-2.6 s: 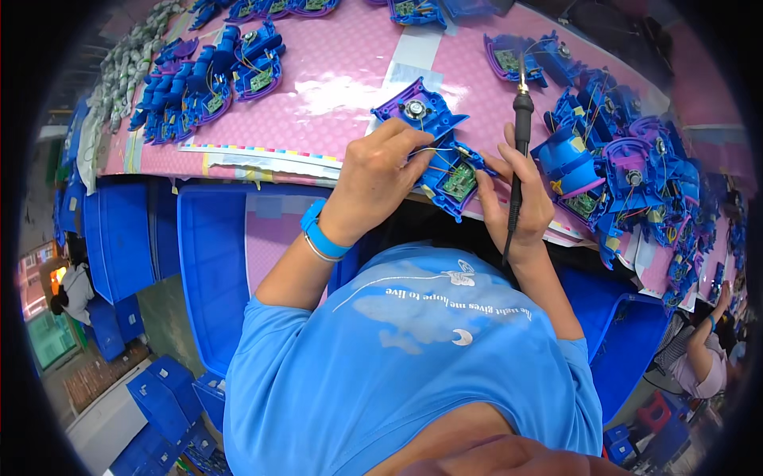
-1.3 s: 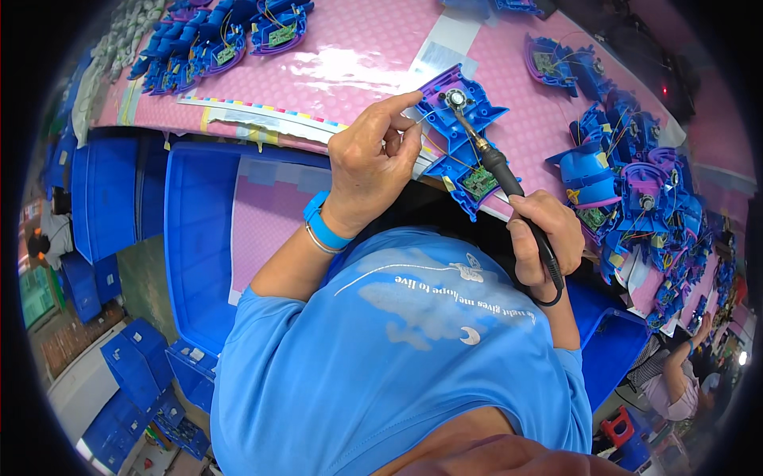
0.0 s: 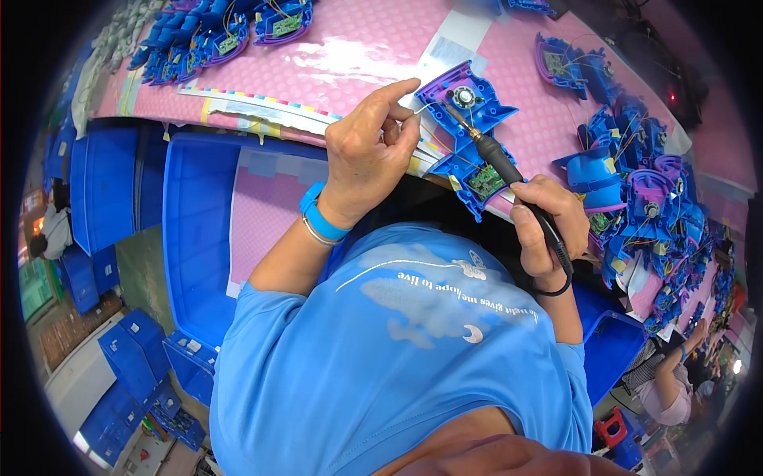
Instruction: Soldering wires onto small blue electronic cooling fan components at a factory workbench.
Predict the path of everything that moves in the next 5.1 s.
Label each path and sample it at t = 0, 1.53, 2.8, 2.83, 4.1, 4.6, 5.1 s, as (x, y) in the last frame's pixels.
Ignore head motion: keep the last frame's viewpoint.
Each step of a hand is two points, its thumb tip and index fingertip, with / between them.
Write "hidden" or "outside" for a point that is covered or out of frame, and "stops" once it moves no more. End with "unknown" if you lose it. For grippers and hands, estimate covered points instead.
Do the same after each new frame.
black soldering iron: (505, 169) (508, 167) (526, 174) (527, 173) (532, 174) (534, 174) (570, 176)
left hand: (412, 119)/(416, 83) (428, 130)/(430, 120) (427, 136)/(444, 125) (429, 136)/(446, 124) (441, 135)/(453, 118) (440, 133)/(455, 118) (428, 173)/(455, 152)
right hand: (516, 211)/(519, 185) (522, 205)/(524, 181) (537, 219)/(542, 192) (538, 219)/(543, 193) (541, 224)/(546, 197) (545, 223)/(550, 197) (571, 226)/(580, 203)

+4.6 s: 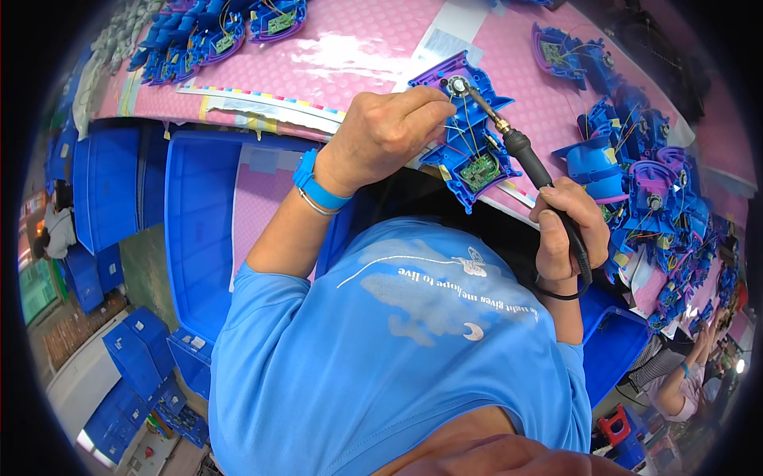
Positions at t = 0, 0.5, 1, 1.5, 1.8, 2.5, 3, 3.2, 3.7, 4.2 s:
black soldering iron: (532, 164) (568, 166) (599, 181) (648, 174) (632, 159) (623, 138) (575, 160) (538, 148) (543, 148) (530, 177)
blue plastic housing with circuit board: (466, 131) (467, 129) (363, 29) (300, 6) stops
blue plastic housing with circuit board: (573, 58) (573, 58) (573, 58) (573, 58) (582, 65) (489, 99) (482, 142) (485, 141) (492, 128) (488, 126)
left hand: (436, 125)/(451, 109) (425, 165)/(451, 143) (325, 21)/(349, 14) (380, 18)/(406, 12) (562, 45)/(581, 48) (476, 96)/(469, 89) (452, 136)/(450, 121) (449, 131)/(458, 109) (437, 90)/(448, 69) (447, 96)/(450, 70)
right hand: (544, 214)/(548, 187) (571, 218)/(580, 194) (602, 231)/(612, 205) (612, 191)/(632, 176) (591, 176)/(616, 160) (590, 155)/(611, 144) (526, 204)/(561, 177) (500, 195)/(524, 172) (524, 194)/(532, 178) (530, 223)/(532, 200)

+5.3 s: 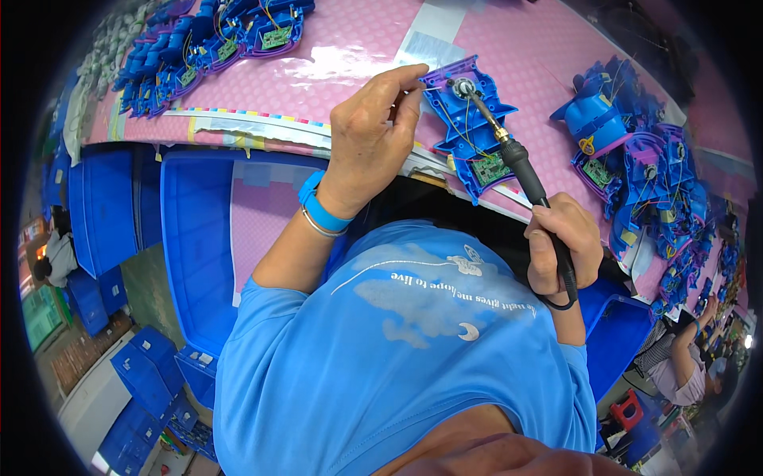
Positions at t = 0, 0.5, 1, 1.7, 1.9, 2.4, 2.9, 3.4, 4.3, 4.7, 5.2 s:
black soldering iron: (527, 176) (506, 156) (504, 154) (502, 152) (509, 153) (514, 154) (507, 150) (513, 151) (527, 160) (531, 161) (523, 160)
left hand: (419, 92)/(426, 65) (412, 94)/(421, 68) (424, 97)/(425, 65) (407, 149)/(423, 137) (411, 147)/(432, 135) (412, 144)/(433, 130) (420, 120)/(427, 108) (421, 117)/(426, 105) (426, 133)/(438, 122) (431, 132)/(430, 122) (433, 123)/(446, 114)
right hand: (527, 230)/(537, 209) (521, 202)/(521, 179) (514, 202)/(518, 178) (518, 197)/(517, 172) (522, 203)/(526, 178) (525, 206)/(532, 181) (518, 198)/(524, 174) (525, 204)/(531, 178) (537, 213)/(543, 188) (542, 215)/(547, 191) (534, 212)/(540, 188)

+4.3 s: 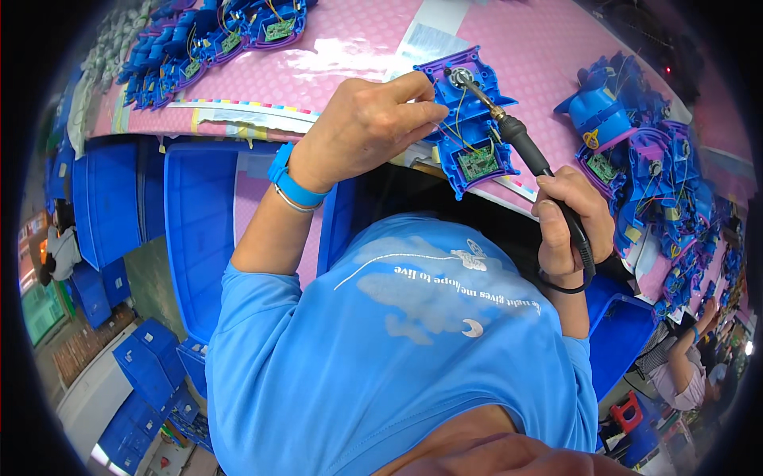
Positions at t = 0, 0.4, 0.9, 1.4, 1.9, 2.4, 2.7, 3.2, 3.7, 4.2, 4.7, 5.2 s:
black soldering iron: (529, 151) (534, 152) (526, 152) (523, 148) (542, 153) (549, 154) (570, 154) (599, 169) (656, 163) (652, 143) (624, 149) (598, 135)
blue plastic housing with circuit board: (467, 120) (467, 120) (467, 120) (467, 120) (467, 120) (467, 120) (475, 119) (352, 27) (290, 16) stops
blue plastic housing with circuit board: hidden hidden hidden hidden hidden (615, 79) (615, 79) (615, 79) (615, 79) (625, 86) (558, 77) (484, 92)
blue plastic housing with purple trim: (598, 118) (598, 118) (598, 118) (598, 118) (598, 118) (598, 118) (598, 118) (598, 118) (598, 118) (595, 111) (565, 144) (569, 103)
left hand: (428, 123)/(440, 113) (433, 122)/(432, 113) (435, 113)/(448, 104) (434, 111)/(450, 101) (439, 116)/(446, 104) (421, 126)/(436, 110) (421, 149)/(456, 133) (316, 26)/(338, 16) (287, 4)/outside (571, 73)/(600, 78) (506, 80)/(529, 70) (431, 115)/(456, 104)
right hand: (540, 205)/(546, 180) (544, 207)/(550, 182) (536, 204)/(543, 180) (533, 199)/(539, 175) (548, 212)/(557, 187) (555, 212)/(564, 188) (578, 212)/(587, 188) (606, 220)/(613, 195) (632, 176)/(643, 158) (603, 138)/(633, 134) (571, 168)/(607, 168) (563, 155)/(574, 149)

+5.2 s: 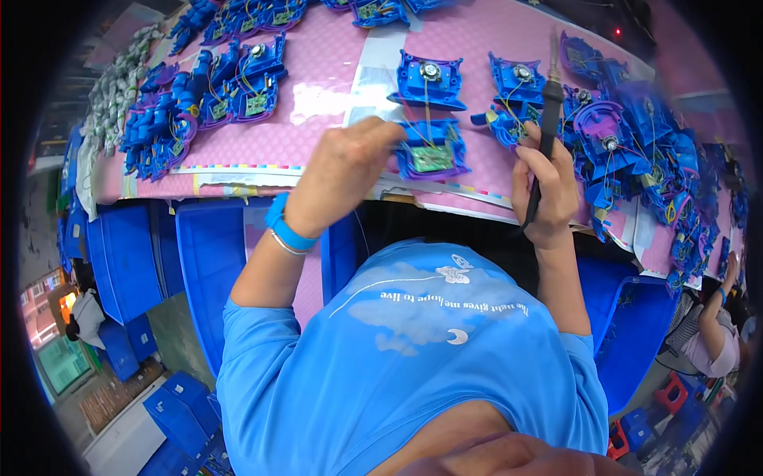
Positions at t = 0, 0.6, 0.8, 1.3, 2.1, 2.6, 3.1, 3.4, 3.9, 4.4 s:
black soldering iron: (548, 123) (496, 145) (493, 147) (488, 168) (470, 171) (474, 169) (459, 163) stops
blue plastic housing with circuit board: (428, 117) (430, 140) (428, 143) stops
left hand: (388, 149)/(406, 135) (415, 158)/(410, 148) (383, 167)/(381, 128) (388, 122)/(392, 105) (381, 138)/(380, 116) (381, 134)/(378, 111) (371, 136)/(367, 109) (372, 134)/(369, 109) (371, 128)/(365, 96) (381, 149)/(386, 136)
right hand: (522, 154)/(525, 145) (452, 209)/(477, 180) (454, 207)/(477, 177) (495, 216)/(492, 192) (484, 212)/(478, 193) (487, 214)/(483, 193) (478, 203)/(474, 181) (477, 202)/(472, 179) (475, 200)/(469, 179) (481, 199)/(476, 175)

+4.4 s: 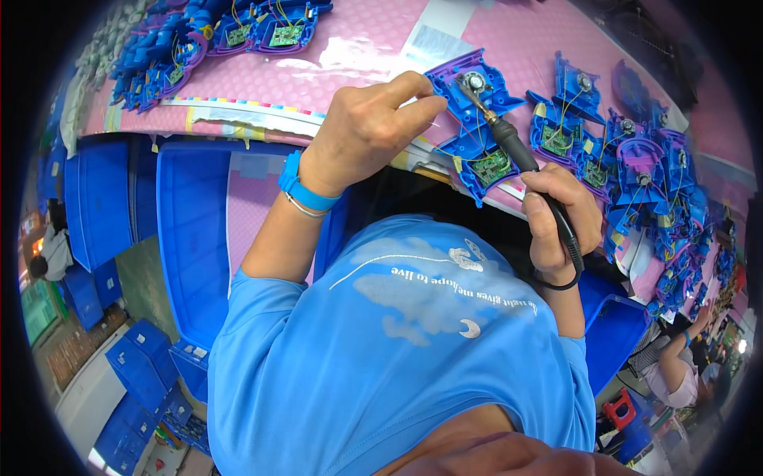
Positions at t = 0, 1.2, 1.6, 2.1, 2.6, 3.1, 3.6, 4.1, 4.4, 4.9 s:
black soldering iron: (519, 152) (521, 153) (532, 158) (545, 166) (538, 162) (532, 157) (537, 159) (541, 161) (544, 163) (572, 169)
left hand: (427, 116)/(440, 104) (431, 116)/(437, 103) (412, 121)/(441, 118) (420, 150)/(437, 139) (417, 150)/(436, 140) (447, 116)/(457, 107) (448, 115)/(454, 107) (446, 119)/(457, 105) (444, 116)/(458, 103) (436, 139)/(470, 127)
right hand: (529, 199)/(531, 174) (529, 200)/(532, 178) (538, 209)/(542, 187) (549, 215)/(555, 194) unknown

